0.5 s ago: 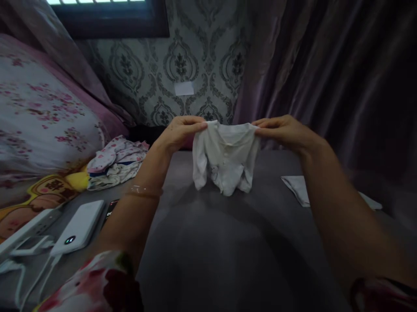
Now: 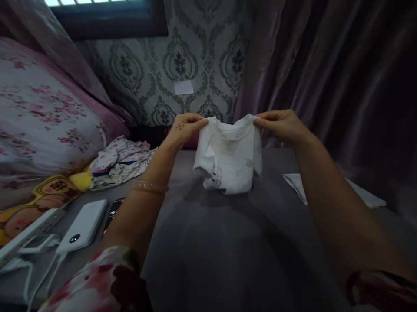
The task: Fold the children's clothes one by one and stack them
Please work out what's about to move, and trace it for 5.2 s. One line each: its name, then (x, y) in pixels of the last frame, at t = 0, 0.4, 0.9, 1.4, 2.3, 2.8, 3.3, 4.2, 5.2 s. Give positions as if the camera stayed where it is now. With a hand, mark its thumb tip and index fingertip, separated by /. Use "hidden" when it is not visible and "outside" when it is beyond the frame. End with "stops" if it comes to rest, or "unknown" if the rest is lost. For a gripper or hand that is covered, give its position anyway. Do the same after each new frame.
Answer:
white baby shirt with bear print: (229, 156) (229, 139) (233, 134) (236, 156) (234, 178) (223, 218) (220, 203) (219, 196) (224, 191)
left hand: (210, 122)/(206, 125) (208, 111)/(208, 114) (208, 114)/(206, 115) (204, 117)/(205, 120) (198, 114)/(195, 113) (205, 174)/(205, 177) (203, 167)/(203, 170) (207, 163)/(205, 164) (223, 167)/(226, 163)
right hand: (253, 122)/(254, 122) (259, 104)/(258, 109) (251, 112)/(251, 116) (257, 110)/(257, 113) (278, 119)/(273, 122) (239, 177)/(240, 181) (234, 169)/(235, 171) (229, 163)/(229, 165) (252, 168)/(249, 178)

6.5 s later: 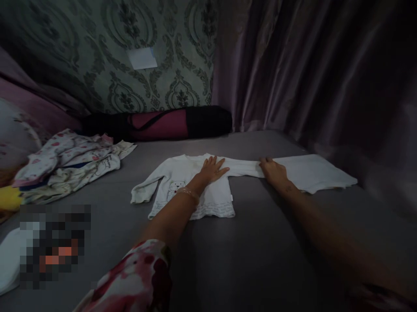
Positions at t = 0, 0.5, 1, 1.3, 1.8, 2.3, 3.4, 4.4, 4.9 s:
left hand: (229, 169)/(223, 160) (235, 175)/(223, 158) (234, 177)/(223, 159) (236, 172)/(223, 159) (238, 165)/(234, 164) (243, 174)/(246, 172) (261, 189)/(252, 176) (261, 190)/(253, 177) (265, 197)/(260, 180)
right hand: (263, 165)/(261, 164) (252, 164)/(249, 164) (241, 168)/(243, 162) (250, 171)/(249, 169) (264, 173)/(259, 170) (268, 172)/(262, 168) (257, 161)/(255, 163) (252, 162)/(252, 161) (222, 165)/(222, 159)

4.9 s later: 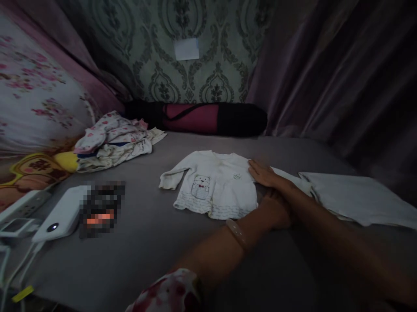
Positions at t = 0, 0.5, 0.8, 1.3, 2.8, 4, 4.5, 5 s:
left hand: (299, 215)/(294, 194) (306, 250)/(300, 228) (263, 231)/(265, 217) (219, 195)/(223, 188) unknown
right hand: (250, 168)/(249, 162) (248, 170)/(248, 162) (232, 162)/(235, 156) (221, 157)/(225, 151) (189, 159)/(188, 162) (189, 156)/(185, 153) (194, 165)/(194, 162) (195, 166)/(194, 161)

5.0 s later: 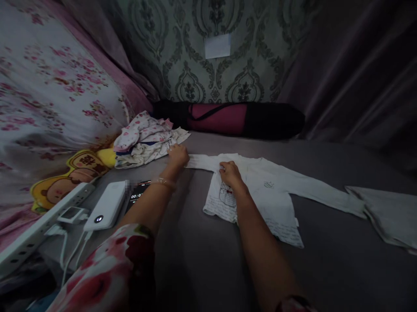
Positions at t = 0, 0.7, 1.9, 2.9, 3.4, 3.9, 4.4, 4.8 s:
left hand: (190, 155)/(189, 152) (225, 151)/(225, 154) (185, 152)/(179, 156) (202, 165)/(201, 158) (221, 180)/(223, 171) (222, 183)/(221, 173) stops
right hand: (221, 170)/(220, 164) (220, 170)/(218, 165) (220, 165)/(217, 160) (220, 166)/(218, 160) (227, 164)/(225, 157) (222, 159)/(230, 154) (240, 155)/(246, 151) (257, 164)/(264, 159)

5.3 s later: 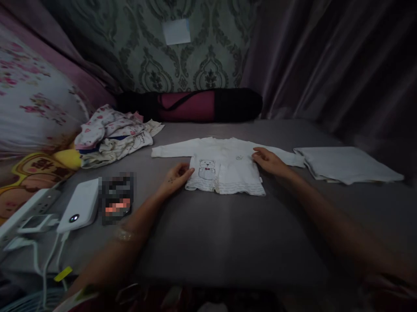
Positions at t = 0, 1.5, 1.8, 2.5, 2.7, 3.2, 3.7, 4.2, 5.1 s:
left hand: (194, 169)/(191, 167) (185, 187)/(188, 186) (185, 185)/(194, 179) (212, 192)/(221, 184) (215, 192)/(221, 185) (229, 193)/(229, 192) (225, 155)/(231, 149) unknown
right hand: (254, 156)/(252, 150) (265, 193)/(260, 186) (262, 187)/(262, 190) (229, 195)/(227, 193) (231, 183)/(231, 189) (235, 176)/(234, 183) (236, 164)/(231, 160) (232, 172)/(226, 159) (236, 213)/(220, 200)

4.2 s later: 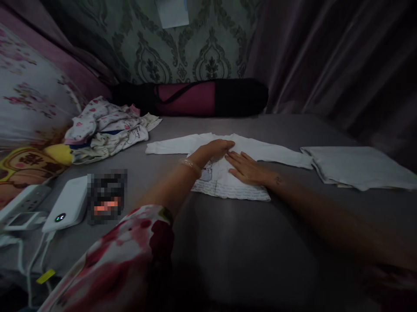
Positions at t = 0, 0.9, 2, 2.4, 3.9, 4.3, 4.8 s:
right hand: (230, 171)/(224, 157) (229, 221)/(213, 204) (188, 162)/(194, 151) (164, 193)/(174, 174) (229, 154)/(230, 146) (225, 179)/(224, 163) (291, 141)/(284, 146)

